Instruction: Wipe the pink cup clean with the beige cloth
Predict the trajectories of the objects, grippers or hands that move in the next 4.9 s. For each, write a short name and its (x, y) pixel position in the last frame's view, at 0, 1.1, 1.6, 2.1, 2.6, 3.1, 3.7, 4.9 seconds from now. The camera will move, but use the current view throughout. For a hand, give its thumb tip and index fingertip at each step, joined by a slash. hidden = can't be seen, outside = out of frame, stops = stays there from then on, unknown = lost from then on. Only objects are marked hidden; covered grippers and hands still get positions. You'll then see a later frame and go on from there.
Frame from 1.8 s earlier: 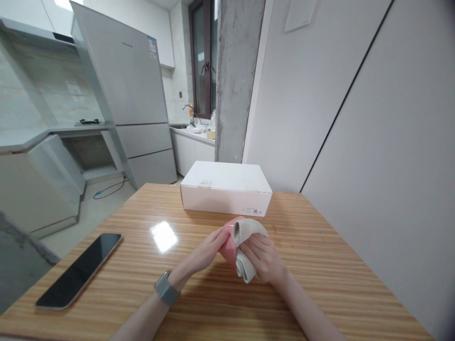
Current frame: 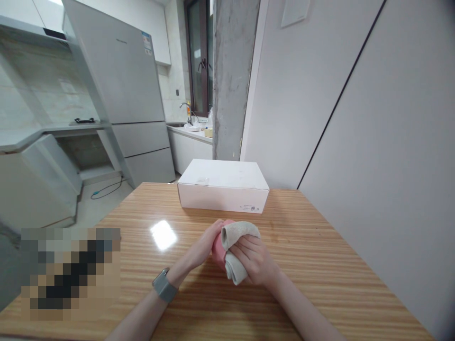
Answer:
pink faceted cup: (221, 243) (223, 240) (223, 242) (226, 240) (230, 238) (225, 241) (220, 252) hidden
beige cloth: (237, 248) (240, 244) (241, 241) (240, 246) (249, 236) (241, 246) (236, 260) (238, 251)
right hand: (235, 264)/(224, 248) (235, 260)/(226, 243) (237, 261)/(227, 242) (236, 261)/(227, 248) (242, 256)/(233, 239) (238, 259)/(228, 247) (234, 271)/(222, 258) (237, 261)/(225, 252)

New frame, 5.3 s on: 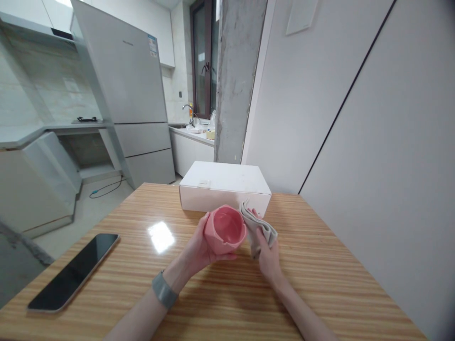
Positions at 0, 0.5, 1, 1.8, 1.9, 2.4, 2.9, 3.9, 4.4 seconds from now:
pink faceted cup: (225, 230) (231, 244) (225, 233) (236, 242) (232, 236) (243, 252) (229, 232) (225, 232) (235, 245)
beige cloth: (256, 227) (256, 238) (245, 235) (252, 230) (250, 229) (255, 227) (246, 225) (241, 223) (250, 230)
left hand: (212, 213)/(234, 219) (219, 221)/(244, 232) (228, 232)/(220, 211) (238, 247)/(229, 221) (239, 246)/(224, 218) (236, 239)/(239, 231) (235, 233)/(223, 215) (228, 227)/(221, 216) (229, 230)/(233, 223)
right hand: (256, 230)/(250, 216) (248, 226)/(238, 219) (244, 230)/(237, 223) (252, 227)/(246, 222) (250, 230)/(248, 220) (259, 224)/(252, 228) (249, 233)/(253, 220) (241, 234)/(249, 212) (251, 227)/(244, 222)

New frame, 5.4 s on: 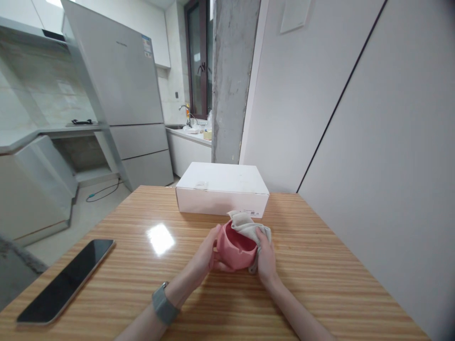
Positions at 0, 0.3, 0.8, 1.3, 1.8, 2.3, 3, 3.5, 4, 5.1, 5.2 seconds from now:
pink faceted cup: (236, 246) (233, 248) (226, 235) (234, 237) (225, 232) (237, 242) (234, 230) (235, 233) (238, 227) (238, 231) (237, 232)
beige cloth: (251, 232) (246, 232) (249, 231) (256, 231) (252, 233) (254, 228) (256, 232) (256, 234) (261, 232) hidden hidden
left hand: (220, 226)/(230, 230) (224, 231)/(228, 231) (235, 247)/(218, 214) (222, 229)/(232, 227) (222, 226)/(221, 219) (230, 240)/(228, 221) (218, 222)/(227, 220) (227, 238)/(227, 219) (223, 225)/(231, 221) stops
right hand: (255, 227)/(247, 227) (248, 229)/(242, 227) (243, 237)/(241, 224) (256, 225)/(239, 226) (248, 235)/(244, 231) (256, 222)/(238, 225) (257, 226)/(249, 221) (259, 222)/(243, 219) (262, 226)/(256, 218) unknown

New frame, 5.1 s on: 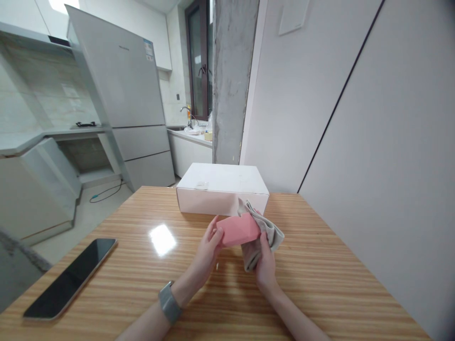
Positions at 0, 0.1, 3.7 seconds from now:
pink faceted cup: (237, 230) (236, 231) (213, 230)
left hand: (221, 225)/(227, 216) (220, 226)/(229, 218) (210, 217)/(229, 217)

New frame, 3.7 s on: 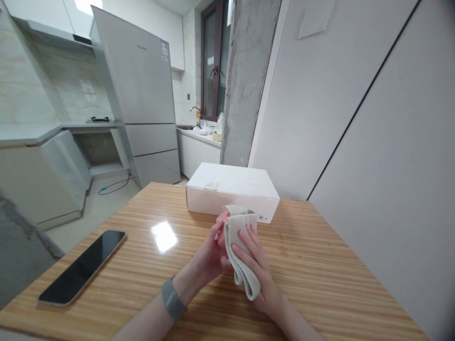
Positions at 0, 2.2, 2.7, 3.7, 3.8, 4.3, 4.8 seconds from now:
pink faceted cup: (223, 233) (229, 230) (250, 241) (304, 250) (305, 250) (299, 248) (299, 248)
beige cloth: (242, 248) (284, 252) (340, 336) (333, 325) stops
left hand: (221, 219)/(239, 220) (240, 241)/(217, 210) (257, 249)/(239, 218) (324, 271)/(304, 236) (326, 276)/(305, 233) (246, 293)/(248, 303) (230, 303)/(230, 315)
right hand: (244, 277)/(234, 249) (297, 238)/(282, 238) (344, 301)/(334, 280) (341, 289)/(341, 271) (344, 287)/(343, 271) (271, 294)/(268, 305) (240, 308)/(239, 320)

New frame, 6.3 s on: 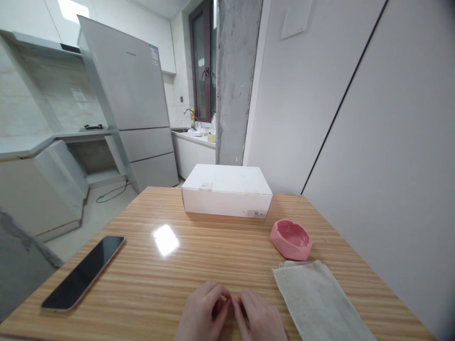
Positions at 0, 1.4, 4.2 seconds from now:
pink faceted cup: (291, 240) (292, 236) (173, 221)
beige cloth: (318, 302) (318, 302) (151, 289)
left hand: (222, 300)/(228, 306) (304, 246)/(286, 219) (137, 278)/(142, 263)

